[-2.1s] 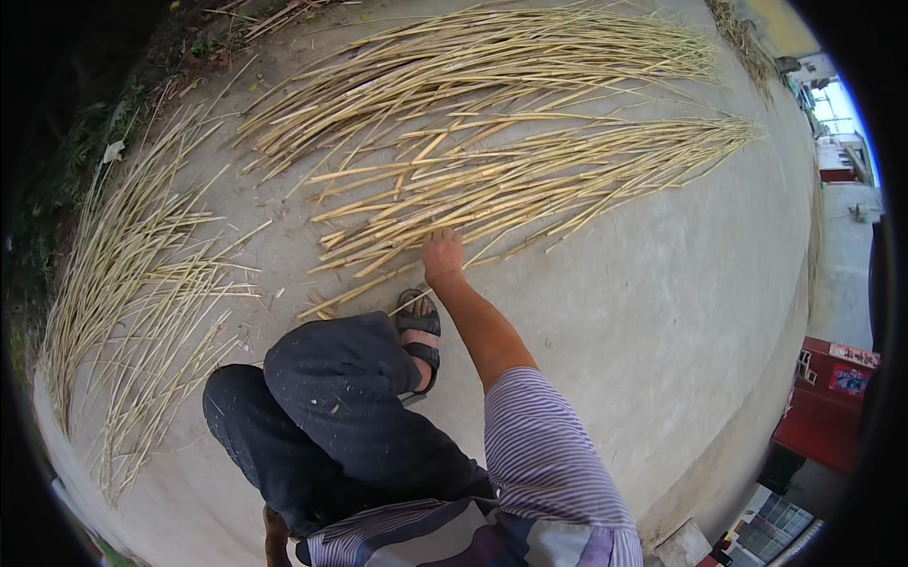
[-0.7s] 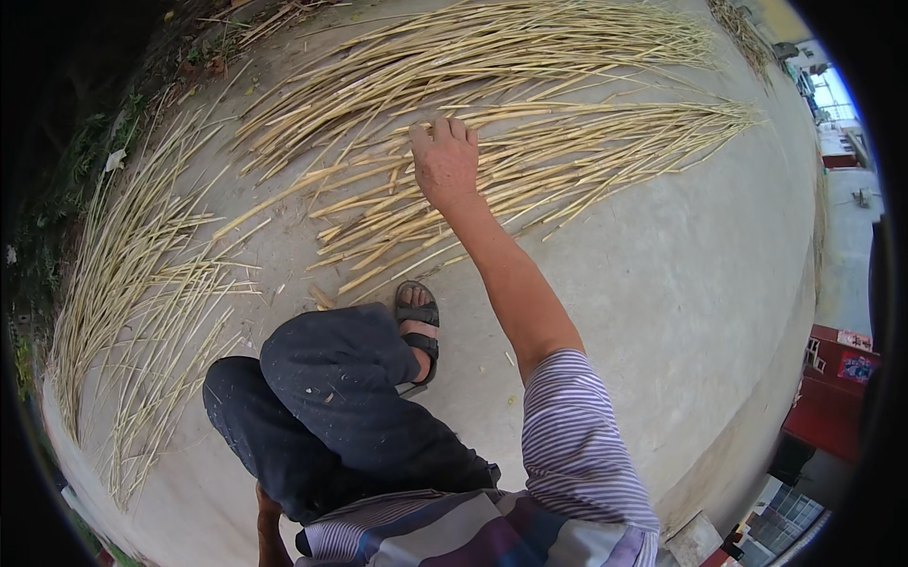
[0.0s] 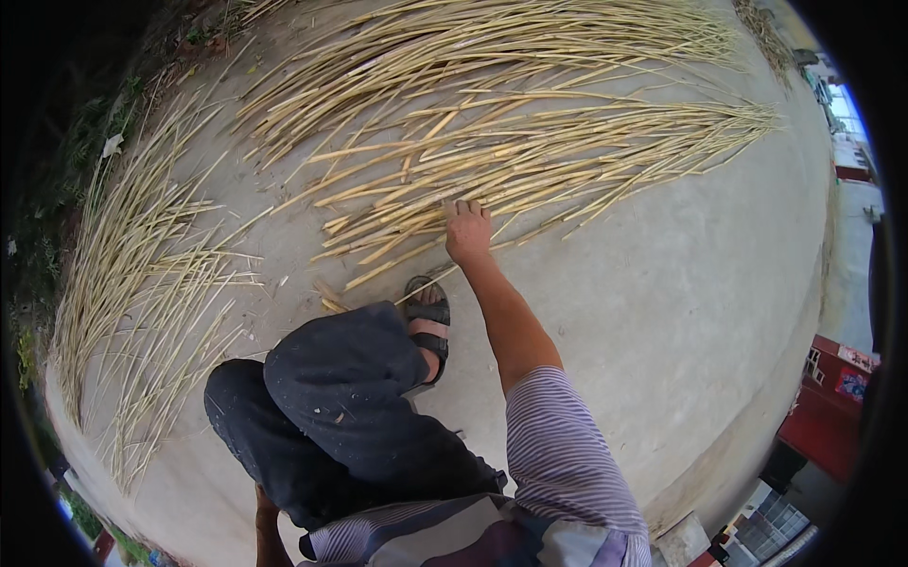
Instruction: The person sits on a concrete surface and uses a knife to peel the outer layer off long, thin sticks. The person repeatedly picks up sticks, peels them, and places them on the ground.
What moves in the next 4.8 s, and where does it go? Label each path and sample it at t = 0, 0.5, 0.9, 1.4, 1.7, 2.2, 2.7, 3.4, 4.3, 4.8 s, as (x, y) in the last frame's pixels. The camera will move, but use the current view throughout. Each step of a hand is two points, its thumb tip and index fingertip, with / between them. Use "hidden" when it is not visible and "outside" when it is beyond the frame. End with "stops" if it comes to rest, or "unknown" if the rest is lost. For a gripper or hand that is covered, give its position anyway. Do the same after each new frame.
knife with cloth-wrapped handle: hidden (224, 455) (142, 456) (152, 511) (168, 536) (167, 539) (170, 535) (186, 541) (167, 533) (177, 536)
long pale reed stick: (475, 215) (463, 219) (412, 302) (222, 521) (212, 551) (217, 564) (222, 563) (220, 557) (189, 535) (181, 540)
right hand: (453, 226)/(454, 215) (417, 234)/(419, 230) (250, 386)/(248, 372) (200, 522)/(186, 500) (194, 544)/(190, 528) (199, 554)/(196, 538) (201, 553)/(197, 538) (211, 561)/(205, 547) (201, 551)/(195, 537) (191, 556)/(196, 544)

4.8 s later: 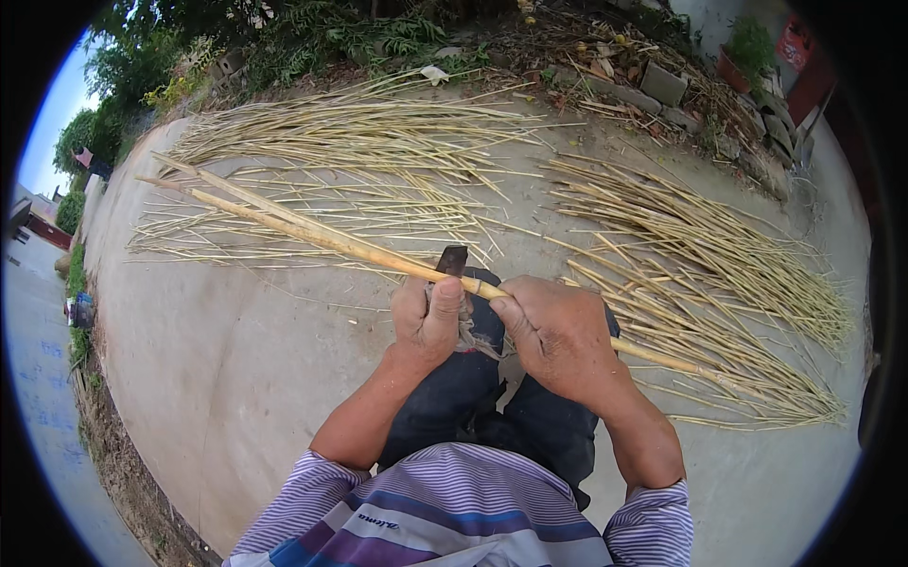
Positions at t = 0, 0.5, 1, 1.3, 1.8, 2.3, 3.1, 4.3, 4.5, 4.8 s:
knife with cloth-wrapped handle: (454, 286) (368, 270) (446, 301) (457, 306) (449, 310) (394, 284) (359, 303) (346, 344) (355, 347) (299, 339)
long pale reed stick: (482, 289) (461, 287) (450, 294) (457, 296) (433, 290) (435, 279) (414, 308) (343, 329) (341, 333) (343, 322)
left hand: (450, 277)/(459, 274) (354, 261)/(383, 268) (455, 292)/(448, 283) (464, 297)/(466, 290) (447, 294)/(444, 295) (398, 267)/(411, 279) (331, 286)/(370, 305) (321, 329)/(352, 338) (331, 332)/(368, 342) (284, 321)/(313, 330)
right hand: (497, 303)/(515, 303) (512, 312)/(529, 308) (481, 311)/(489, 302) (485, 315)/(496, 305) (486, 314)/(495, 306) (494, 314)/(507, 308) (469, 339)/(489, 333) (349, 332)/(366, 332) (354, 339)/(369, 337) (373, 321)/(388, 324)

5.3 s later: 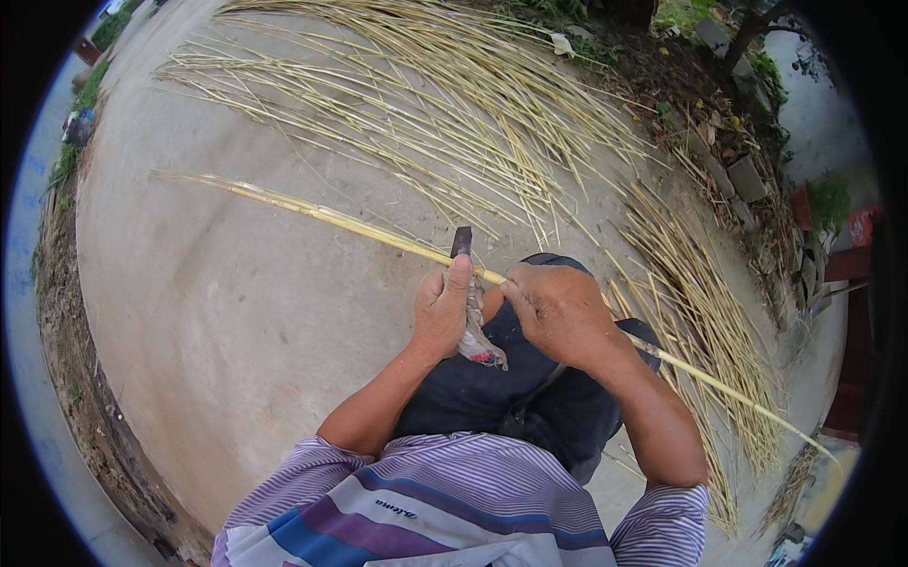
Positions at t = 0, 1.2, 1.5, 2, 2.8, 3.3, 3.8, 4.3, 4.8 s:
knife with cloth-wrapped handle: (468, 293) (480, 304) (409, 258) (480, 296) (452, 274) (499, 310) (476, 298) (436, 266) (447, 269)
long pale reed stick: (475, 271) (471, 272) (471, 265) (467, 263) (463, 254) (446, 257) (436, 250) (432, 239) (418, 226)
left hand: (455, 257)/(468, 284) (476, 271)/(484, 297) (400, 225)/(423, 252) (473, 257)/(486, 289) (445, 236)/(457, 264) (495, 277)/(501, 303) (467, 264)/(474, 290) (427, 232)/(447, 259) (441, 237)/(453, 259)
right hand: (515, 291)/(523, 297) (519, 302)/(523, 309) (545, 302)/(550, 308) (533, 305)/(538, 307) (543, 301)/(548, 307) (518, 305)/(524, 313) (516, 297)/(517, 305) (534, 299)/(536, 308) (528, 293)/(530, 302)

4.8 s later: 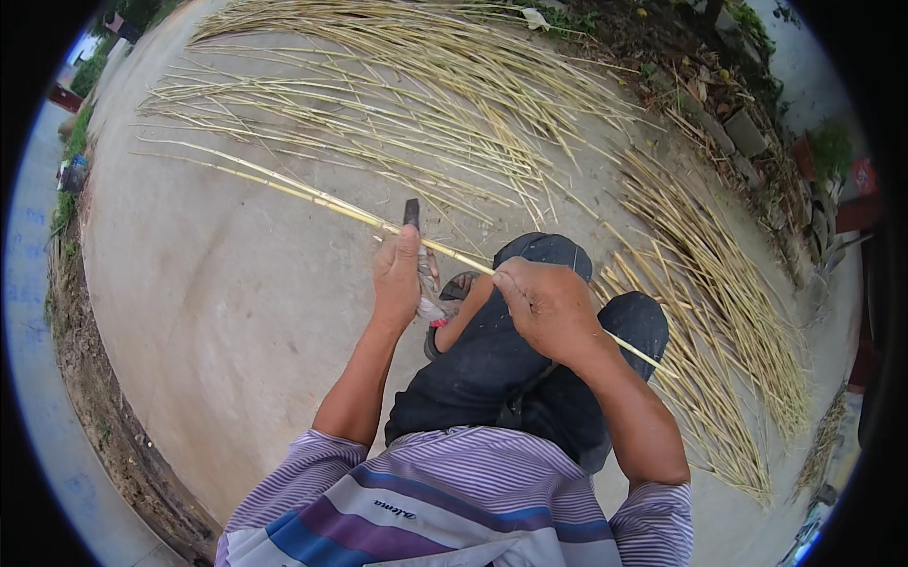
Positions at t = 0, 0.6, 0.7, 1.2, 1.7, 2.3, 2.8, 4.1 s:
knife with cloth-wrapped handle: (421, 264) (439, 270) (448, 270) (483, 284) (458, 322) (447, 272) (448, 222) hidden
long pale reed stick: (383, 225) (379, 219) (370, 212) (370, 205) (309, 213) (304, 176) (342, 134) hidden
left hand: (410, 232)/(428, 252) (433, 236)/(449, 262) (437, 235)/(453, 262) (486, 256)/(487, 282) (480, 278)/(487, 304) (463, 238)/(465, 253) (469, 204)/(469, 219) (359, 342)/(353, 335)
right hand: (501, 279)/(507, 288) (511, 280)/(516, 292) (506, 277)/(513, 288) (505, 280)/(510, 291) (499, 293)/(494, 312) (488, 262)/(481, 280) (667, 267)/(671, 255) (595, 345)/(603, 336)

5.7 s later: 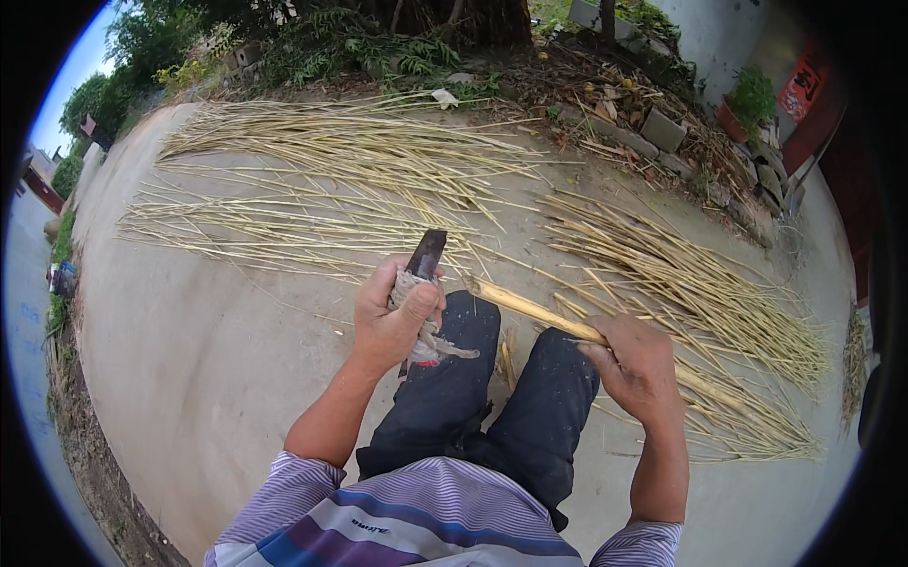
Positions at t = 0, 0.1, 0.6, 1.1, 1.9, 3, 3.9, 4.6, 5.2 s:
knife with cloth-wrapped handle: (417, 288) (412, 310) (410, 334) (419, 329) (519, 370) (517, 362) (489, 346) (381, 305) (418, 328)
thick yellow reed stick: (631, 347) (616, 353) (579, 374) (541, 355) (530, 381) (521, 365) (511, 358) (487, 336) (468, 334)
left hand: (432, 290)/(431, 276) (435, 315)/(418, 299) (431, 334)/(418, 318) (414, 335)/(426, 324) (515, 393)/(513, 365) (497, 386)/(495, 350) (502, 371)/(485, 345) (374, 313)/(409, 309) (389, 323)/(417, 313)
right hand: (587, 351)/(596, 325) (566, 357)/(575, 330) (532, 370)/(538, 353) (541, 371)/(551, 355) (522, 387)/(542, 373) (530, 385)/(548, 366) (538, 380)/(559, 375) (541, 377)/(553, 361) (532, 375)/(546, 357)

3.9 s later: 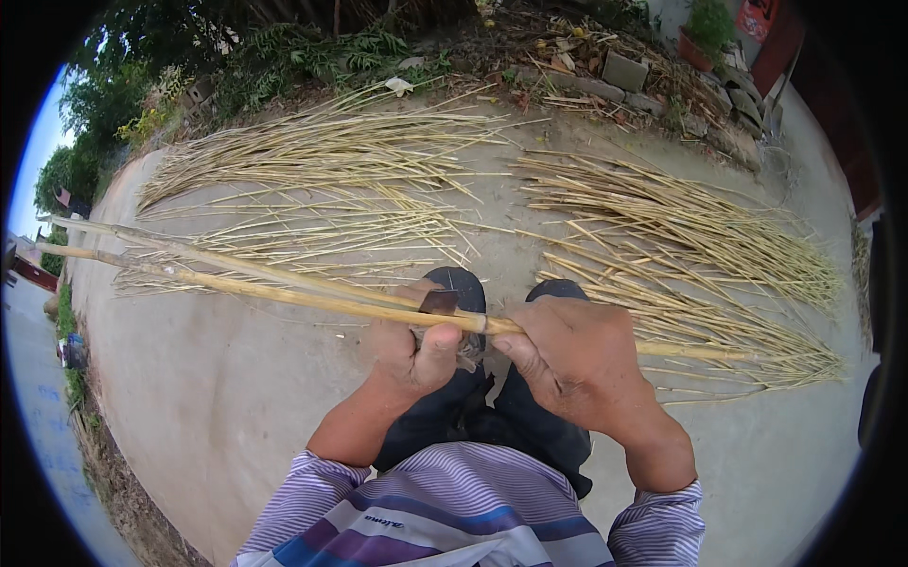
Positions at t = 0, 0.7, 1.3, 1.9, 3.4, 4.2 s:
knife with cloth-wrapped handle: (443, 315) (328, 295) (369, 310) (383, 340) (352, 345) (342, 345)
thick yellow reed stick: (468, 323) (438, 305) (418, 306) (373, 335) (325, 338) (335, 331)
left hand: (456, 338)/(443, 315) (317, 304)/(361, 293) (334, 310)/(371, 296) (349, 353)/(372, 328) (318, 340)/(350, 340) (321, 331)/(353, 341)
right hand: (501, 342)/(525, 332) (507, 338)/(518, 319) (494, 338)/(507, 316) (425, 360)/(446, 348) (341, 348)/(356, 339) (373, 340)/(387, 334)

